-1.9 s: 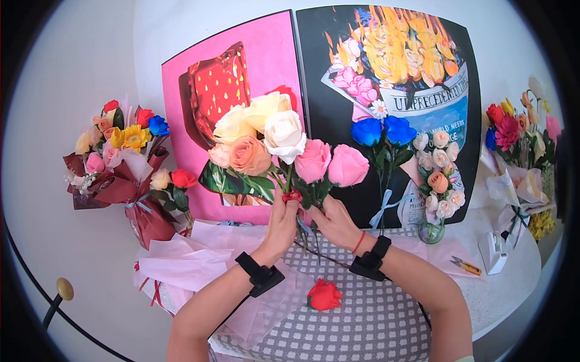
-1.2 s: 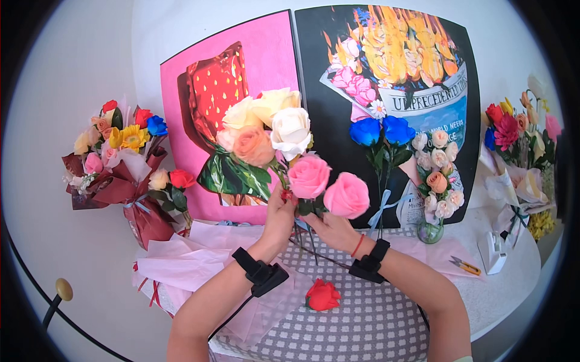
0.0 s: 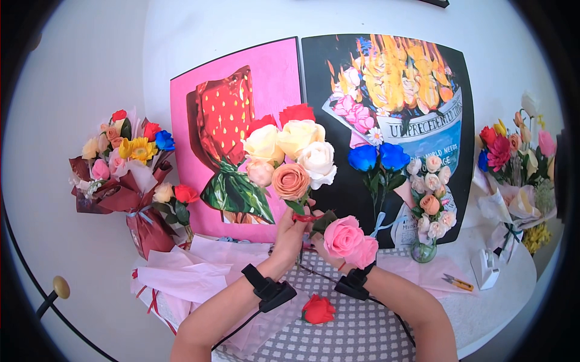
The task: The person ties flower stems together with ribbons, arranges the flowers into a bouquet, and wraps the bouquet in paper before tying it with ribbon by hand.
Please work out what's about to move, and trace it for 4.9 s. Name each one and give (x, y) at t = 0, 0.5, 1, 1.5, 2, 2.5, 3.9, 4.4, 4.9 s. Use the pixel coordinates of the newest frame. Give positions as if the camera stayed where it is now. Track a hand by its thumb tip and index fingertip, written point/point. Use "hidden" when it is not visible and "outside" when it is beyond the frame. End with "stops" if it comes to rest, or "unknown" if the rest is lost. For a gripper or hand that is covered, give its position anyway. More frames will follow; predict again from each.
mixed bouquet of cream, red, peach and white roses: (288, 163) (279, 173) (268, 162) (297, 184) (294, 159) (304, 150) (314, 154) (312, 158) (318, 163)
pair of pink roses with blue ribbon: (344, 240) (349, 230) (360, 191) (367, 188) (378, 201) (317, 219) (328, 203) (321, 197) (323, 204)
left hand: (306, 210)/(311, 204) (305, 208)/(309, 200) (296, 207)/(293, 203) (301, 225)/(307, 216) (310, 213)/(310, 200) (315, 222)/(318, 212) (330, 217)/(337, 217) (335, 225)/(335, 229) (339, 228)/(340, 225)
right hand: (314, 233)/(309, 221) (310, 244)/(311, 231) (322, 221)/(320, 222) (331, 214)/(331, 224) (344, 214)/(335, 215) (311, 244)/(323, 250) (325, 235)/(339, 232) (333, 229)/(334, 227) (343, 231)/(337, 228)

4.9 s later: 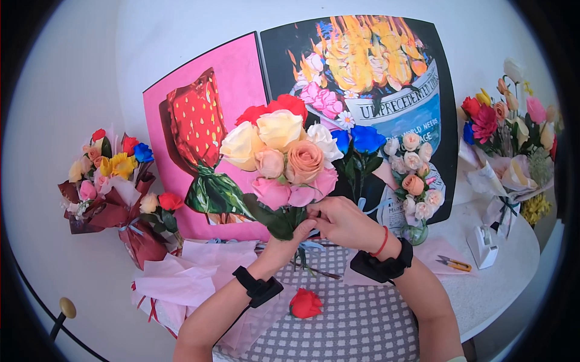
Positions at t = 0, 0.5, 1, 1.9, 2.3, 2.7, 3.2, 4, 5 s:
mixed bouquet of cream, red, peach and white roses: (283, 156) (296, 162) (308, 181) (282, 165) (256, 150) (281, 168) (325, 186) (286, 164) (274, 175)
pair of pink roses with blue ribbon: (292, 197) (303, 208) (310, 236) (296, 217) (272, 189) (287, 212) (322, 239) (299, 207) (298, 214)
pair of blue roses with blue ribbon: (358, 159) (358, 159) (358, 159) (358, 159) (353, 161) (356, 142) (330, 106) (346, 122) (323, 135)
left hand: (311, 220)/(314, 217) (318, 224)/(315, 226) (325, 244)/(327, 230) (309, 226)/(310, 232) (292, 202)/(293, 214) (301, 219)/(301, 228) (324, 245)/(326, 239) (315, 215)/(312, 229) (317, 214)/(318, 217)
right hand: (315, 224)/(309, 221) (333, 197)/(325, 185) (335, 219)/(324, 190) (371, 158)/(367, 162) (357, 195)/(364, 197) (341, 186)/(339, 194) (347, 210)/(340, 186) (336, 179)/(332, 190) (318, 207)/(309, 191)

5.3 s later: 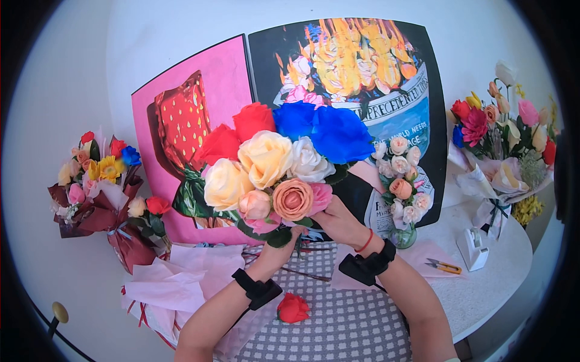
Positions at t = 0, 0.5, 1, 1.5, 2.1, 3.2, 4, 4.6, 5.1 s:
mixed bouquet of cream, red, peach and white roses: (269, 181) (257, 177) (253, 174) (247, 170) (262, 163) (271, 183) (272, 184) (278, 180) (281, 183)
pair of pink roses with blue ribbon: (285, 223) (282, 219) (279, 210) (272, 203) (281, 199) (290, 228) stops
pair of blue roses with blue ribbon: (324, 140) (316, 137) (306, 130) (293, 124) (302, 123) (321, 138) (332, 140) (322, 137) (323, 138)
left hand: (301, 222)/(304, 228) (301, 221)/(302, 226) (299, 217)/(303, 225) (298, 223)/(296, 214) (304, 222)/(304, 218) (308, 231)/(305, 232) (312, 229)/(312, 233) (300, 233)/(300, 233) (306, 234)/(307, 230)
right hand: (304, 208)/(295, 194) (303, 207)/(299, 214) (302, 207)/(302, 203) (294, 219)/(297, 213) (295, 209)/(295, 207) (313, 195)/(308, 178) (326, 193)/(318, 173) (284, 236)/(282, 207) (290, 237)/(286, 206)

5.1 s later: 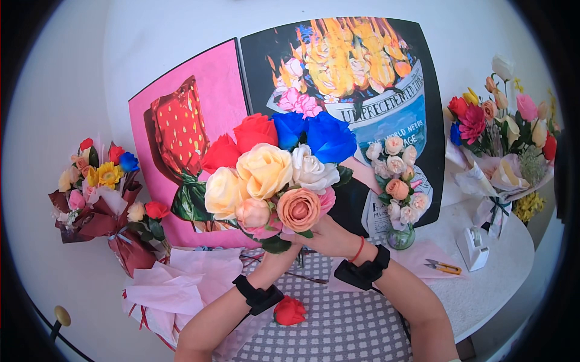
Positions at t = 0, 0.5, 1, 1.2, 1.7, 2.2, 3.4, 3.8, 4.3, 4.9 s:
mixed bouquet of cream, red, peach and white roses: (274, 186) (271, 183) (264, 179) (257, 179) (259, 174) (256, 168) (261, 183) (250, 163) (251, 172) (256, 164)
pair of pink roses with blue ribbon: (285, 227) (284, 224) (281, 216) (279, 213) (279, 209) (276, 201) (279, 222) (270, 195) (273, 204) (275, 196)
pair of blue roses with blue ribbon: (315, 140) (313, 137) (310, 133) (304, 131) (308, 131) (302, 126) (304, 131) (291, 122) stops
left hand: (301, 237)/(301, 233) (299, 238)/(299, 231) (294, 232)/(298, 234) (294, 228)/(303, 238) (296, 229)/(301, 231) (295, 222)/(301, 234) (296, 231)/(298, 231) (294, 216)/(299, 223) (287, 222)/(292, 212) (272, 215)/(292, 209)
right hand: (283, 241)/(279, 209) (282, 237)/(277, 206) (285, 228)/(283, 218) (300, 219)/(288, 210) (298, 212)/(293, 209) (297, 209)/(295, 192) (290, 225)/(291, 202) (294, 211)/(298, 201) (290, 217)/(295, 210) (292, 211)/(294, 207)

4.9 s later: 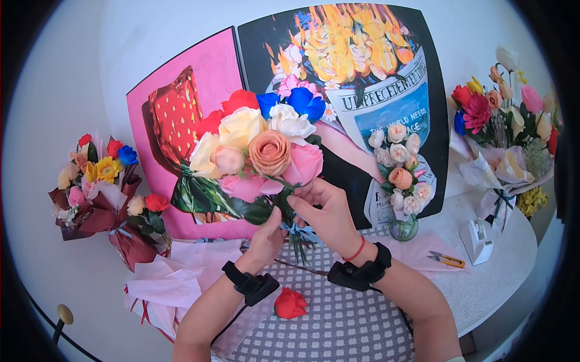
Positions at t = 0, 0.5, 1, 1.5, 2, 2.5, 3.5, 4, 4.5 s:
mixed bouquet of cream, red, peach and white roses: (254, 152) (252, 152) (248, 153) (241, 156) (227, 163) (224, 164) (167, 174) (225, 166) (243, 155)
pair of pink roses with blue ribbon: (275, 186) (274, 186) (277, 184) (284, 181) (293, 181) (302, 182) (301, 222) (299, 250) (299, 250)
pair of blue roses with blue ribbon: (292, 109) (284, 109) (261, 112) (247, 120) (239, 140) (238, 141) (162, 148) (243, 125) (264, 111)
left hand: (271, 205)/(292, 198) (279, 214)/(294, 204) (268, 219)/(284, 205) (271, 213)/(286, 202) (262, 191)/(283, 185) (276, 189)/(282, 191) (210, 169)/(214, 175) (279, 213)/(274, 210) (267, 197)/(279, 198)
right hand: (291, 201)/(294, 197) (291, 200)/(294, 196) (291, 201)/(290, 187) (285, 210)/(288, 202) (288, 203)/(279, 187) (293, 203)/(282, 202) (303, 240)/(312, 245) (293, 194)/(286, 192) (302, 187)/(296, 173)

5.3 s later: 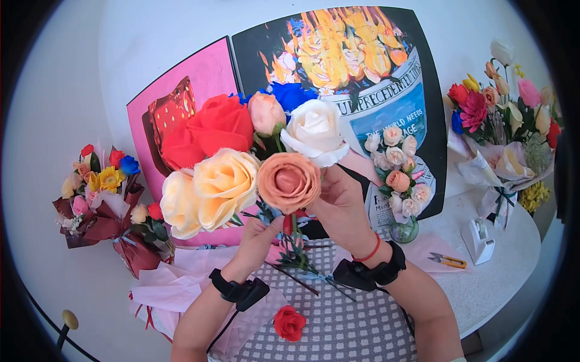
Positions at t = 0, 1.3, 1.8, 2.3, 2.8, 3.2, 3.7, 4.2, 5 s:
mixed bouquet of cream, red, peach and white roses: (249, 176) (251, 202) (249, 189) (212, 179) (192, 171) (194, 173) (197, 181) stops
pair of pink roses with blue ribbon: (295, 257) (295, 257) (295, 257) (295, 257) (284, 224) (261, 187) (296, 166) (258, 189) (268, 208)
pair of blue roses with blue ribbon: (281, 101) (255, 123) (269, 116) (220, 111) (203, 113) (221, 118) (233, 113) (226, 114) (230, 117)
left hand: (278, 217)/(289, 219) (266, 228)/(274, 229) (286, 234)/(296, 243) (250, 220)/(252, 220) (236, 217)/(238, 216) (243, 223)/(245, 224) (254, 232)/(261, 231) (264, 222)/(265, 214) (262, 232)/(264, 216)
right hand: (296, 194)/(302, 183) (283, 213)/(284, 178) (280, 214)/(280, 209) (308, 232)/(312, 228) (308, 247)/(316, 247) (283, 223)/(282, 216) (288, 214)/(284, 202) (280, 228)/(279, 215) (278, 235)/(276, 221)

